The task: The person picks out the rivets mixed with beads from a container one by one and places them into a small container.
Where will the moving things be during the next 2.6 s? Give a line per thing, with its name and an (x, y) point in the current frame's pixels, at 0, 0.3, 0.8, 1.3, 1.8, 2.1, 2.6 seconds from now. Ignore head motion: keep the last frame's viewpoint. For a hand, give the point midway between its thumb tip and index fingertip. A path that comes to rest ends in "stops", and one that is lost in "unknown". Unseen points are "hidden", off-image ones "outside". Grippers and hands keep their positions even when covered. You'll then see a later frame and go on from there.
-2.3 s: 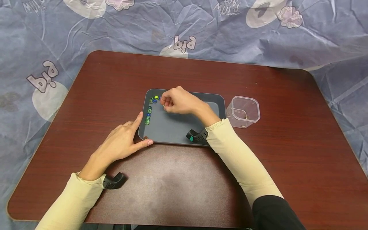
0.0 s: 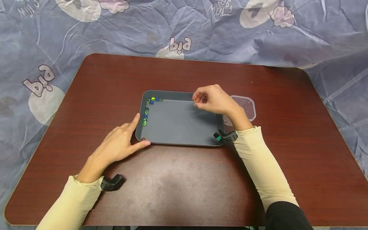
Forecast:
small metal rivet: (194, 102) (200, 101) (209, 100) (216, 98) (228, 98) (236, 98) hidden
right hand: (199, 103) (205, 102) (213, 101) (221, 100) (233, 98) (242, 99) unknown

